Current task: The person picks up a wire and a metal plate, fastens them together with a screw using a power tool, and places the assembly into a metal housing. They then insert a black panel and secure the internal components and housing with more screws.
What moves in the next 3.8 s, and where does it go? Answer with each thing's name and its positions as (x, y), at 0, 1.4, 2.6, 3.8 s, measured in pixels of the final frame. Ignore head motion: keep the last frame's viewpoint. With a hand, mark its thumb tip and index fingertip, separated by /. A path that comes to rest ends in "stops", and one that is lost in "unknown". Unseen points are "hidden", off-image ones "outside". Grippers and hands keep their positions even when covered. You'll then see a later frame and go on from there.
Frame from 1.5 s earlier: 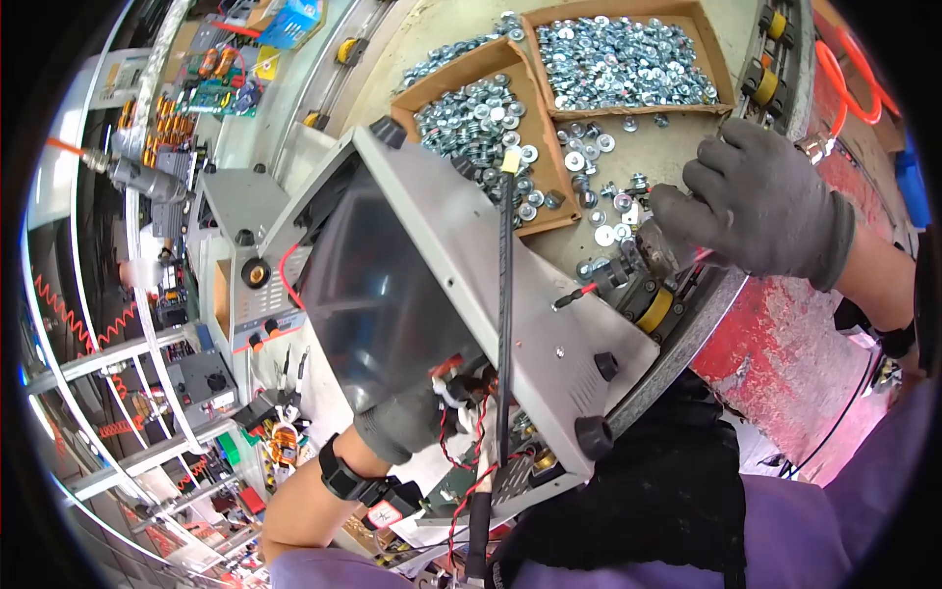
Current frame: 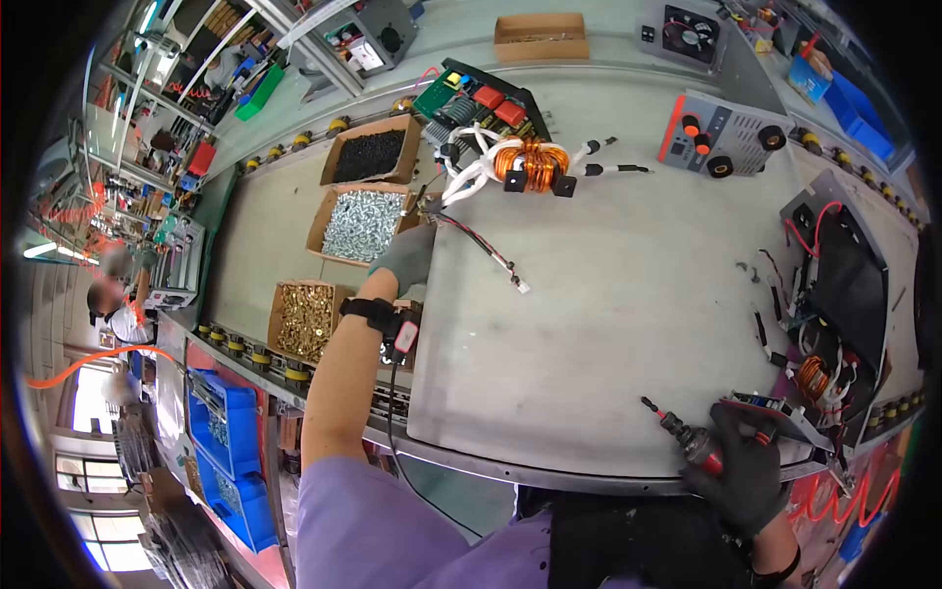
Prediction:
red and black pneumatic screwdriver: (698, 445) (754, 488) (864, 418) (854, 421)
grey metal housing with black panel and wiring: (836, 324) (836, 324) (788, 319) (820, 324)
left hand: (438, 247)/(436, 236) (706, 400)/(757, 379) (837, 240)/(795, 229) (837, 257)/(836, 216)
right hand: (687, 474)/(723, 409) (739, 526)/(768, 456) (849, 462)/(866, 409) (839, 455)/(844, 418)

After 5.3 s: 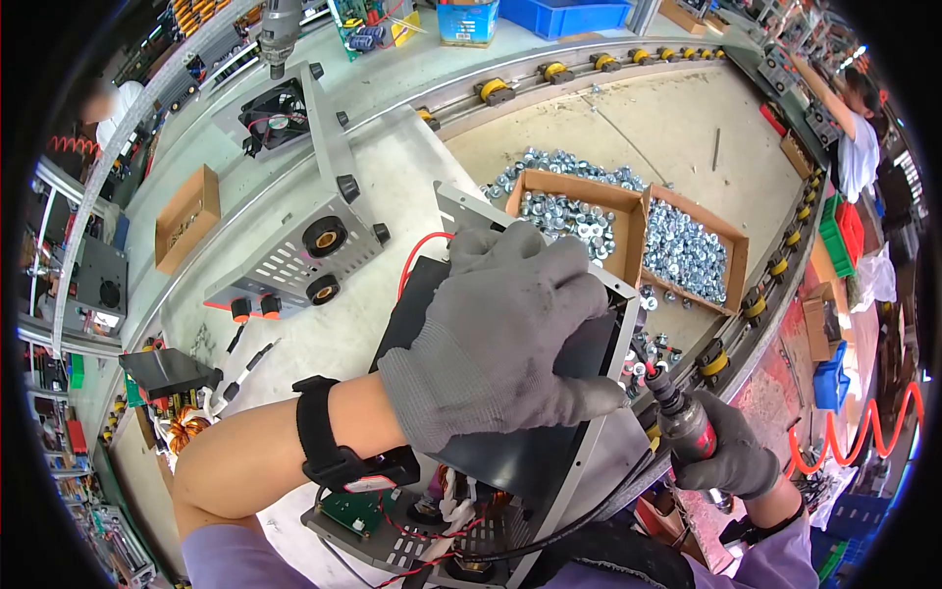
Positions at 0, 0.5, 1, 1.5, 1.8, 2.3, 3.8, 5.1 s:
red and black pneumatic screwdriver: (683, 420) (710, 388) (709, 389) (712, 379) (705, 362) (694, 498) (530, 586) (638, 528)
grey metal housing with black panel and wiring: (493, 395) (477, 398) (480, 408) (474, 446) (462, 448) (462, 448) (462, 448) (493, 448)
left hand: (611, 403)/(585, 307) (612, 415)/(593, 318) (622, 423)/(604, 329) (582, 418)/(597, 360) (181, 457)/(185, 419) (277, 533)/(275, 525) (367, 570)/(363, 560) (535, 554)/(528, 506)
right hand: (671, 489)/(664, 414) (697, 428)/(727, 356) (703, 418)/(733, 353) (720, 398)/(737, 345) (719, 386)/(735, 332) (671, 538)/(701, 468) outside/(537, 566) (643, 572)/(647, 511)

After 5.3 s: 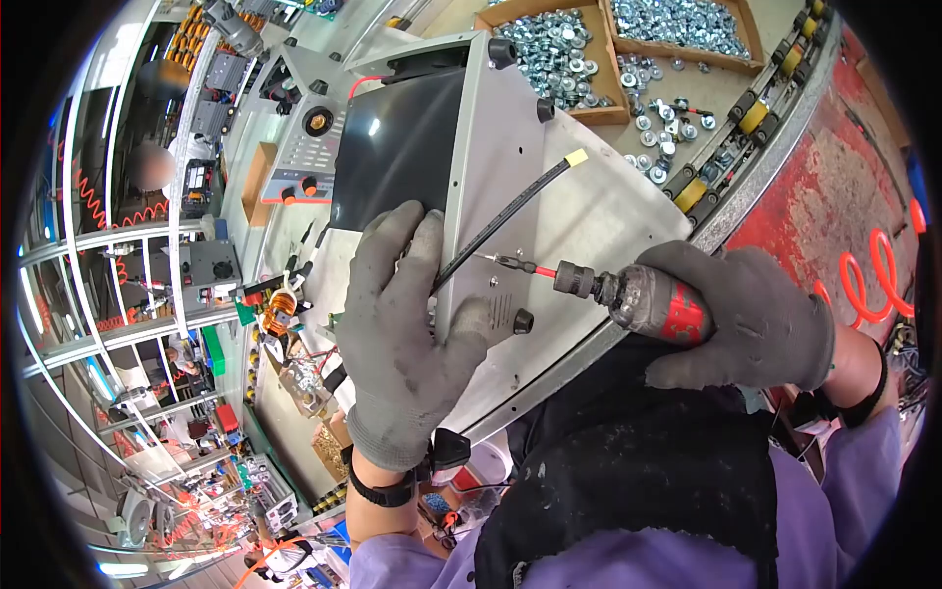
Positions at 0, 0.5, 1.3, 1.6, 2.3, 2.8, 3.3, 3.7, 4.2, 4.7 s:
red and black pneumatic screwdriver: (645, 300) (646, 284) (661, 286) (665, 316) (676, 290) (652, 281) (635, 264) (646, 276) (673, 360) (612, 394)
grey metal housing with black panel and wiring: (439, 203) (405, 206) (471, 207) (469, 205) (453, 212) (451, 198) stops
left hand: (476, 308)/(431, 223) (437, 306)/(424, 234) (375, 172)/(381, 165) (387, 194)/(392, 159) (352, 144)/(369, 185) (230, 234)/(267, 207) (327, 366)/(319, 349) (351, 385)/(350, 379) (412, 378)/(404, 369) (490, 392)/(491, 372)
right hand: (662, 385)/(650, 270) (675, 367)/(658, 246) (664, 332)/(651, 239) (650, 381)/(651, 276) (668, 341)/(663, 232) (656, 334)/(639, 231) (655, 312)/(621, 219) (669, 342)/(640, 222) (700, 414)/(664, 314) (637, 436)/(617, 354)

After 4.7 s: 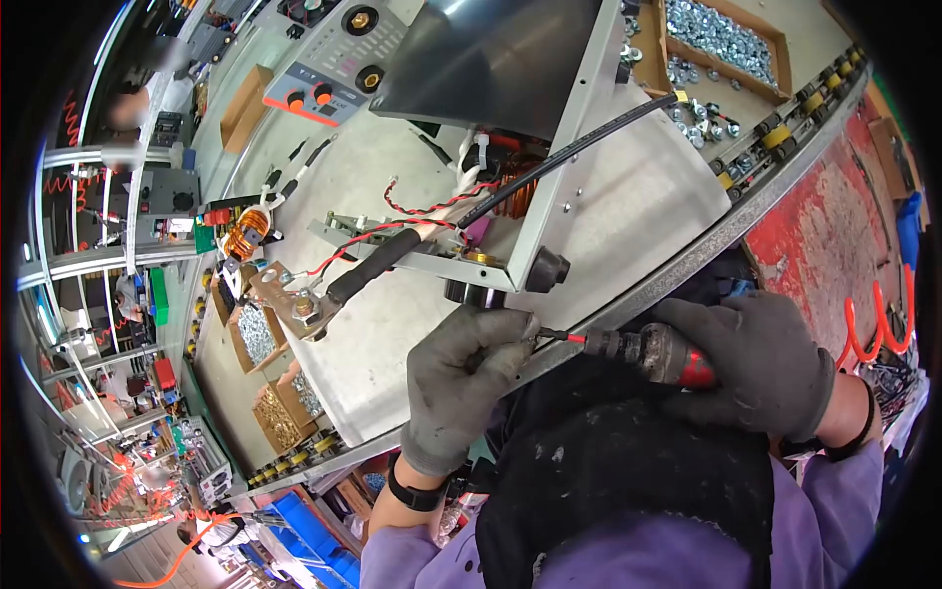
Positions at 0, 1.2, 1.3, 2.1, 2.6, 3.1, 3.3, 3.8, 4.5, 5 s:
red and black pneumatic screwdriver: (659, 355) (756, 339) (770, 282) (725, 162) (713, 144) (709, 137) (716, 136) (711, 142) (712, 149) (718, 139)
grey metal housing with black panel and wiring: (493, 133) (493, 133) (493, 133) (495, 120) (491, 109) (491, 109) (491, 109) (491, 109) (496, 97) (493, 104)
small silver screw: (530, 334) (608, 271) (648, 196) (613, 102) hidden hidden hidden hidden hidden hidden
left hand: (516, 348)/(518, 324) (680, 265)/(550, 83) (567, 66)/outside (453, 66)/(434, 59) (422, 122)/(383, 64) (413, 276)/(422, 248) (419, 274)/(426, 248) (340, 84)/(335, 64) (413, 79)/(414, 65) (410, 90)/(409, 71)
right hand: (679, 403)/(671, 311) (774, 424)/(751, 312) (786, 368)/(765, 264) (753, 226)/(731, 148) (733, 186)/(723, 123) (729, 178)/(717, 108) (734, 179)/(722, 105) (730, 191)/(714, 109) (726, 201)/(713, 114) (740, 188)/(719, 96)

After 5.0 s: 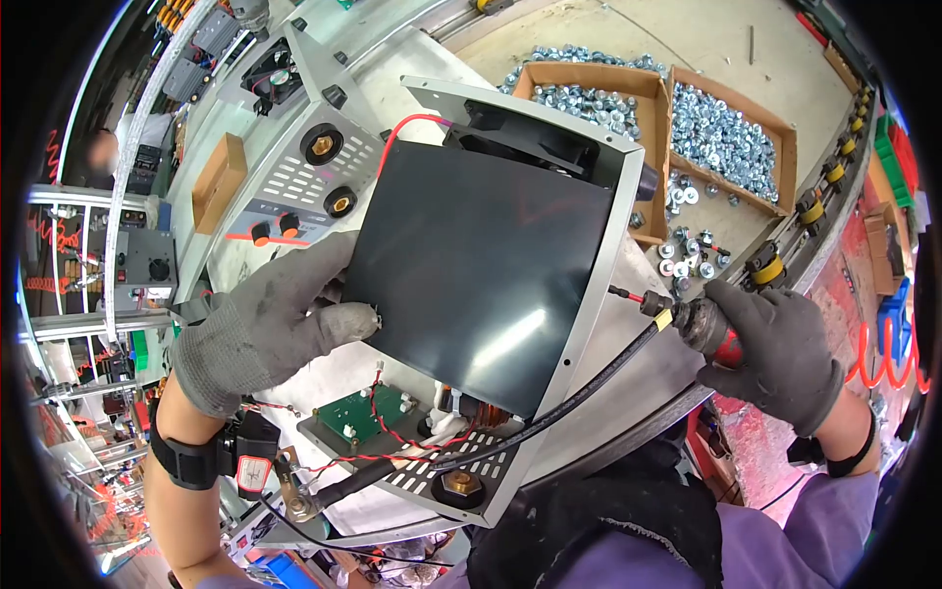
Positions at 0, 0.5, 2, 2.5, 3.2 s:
red and black pneumatic screwdriver: (704, 327) (709, 335) (611, 535) (547, 465) (515, 443)
grey metal housing with black panel and wiring: (471, 302) (476, 299) (468, 322) (466, 286) (442, 193)
open grey housing with fan and orange knobs: (299, 150) (299, 150) (301, 151) (294, 261) (387, 381)
left hand: (381, 327)/(377, 263) (391, 326)/(384, 244) (257, 219)/(251, 169) (273, 381)/(261, 363) (316, 435)/(273, 416)
right hand: (714, 373)/(718, 283) (716, 405)/(704, 323) (615, 558)/(591, 510) (564, 488)/(514, 427) (540, 468)/(500, 413)

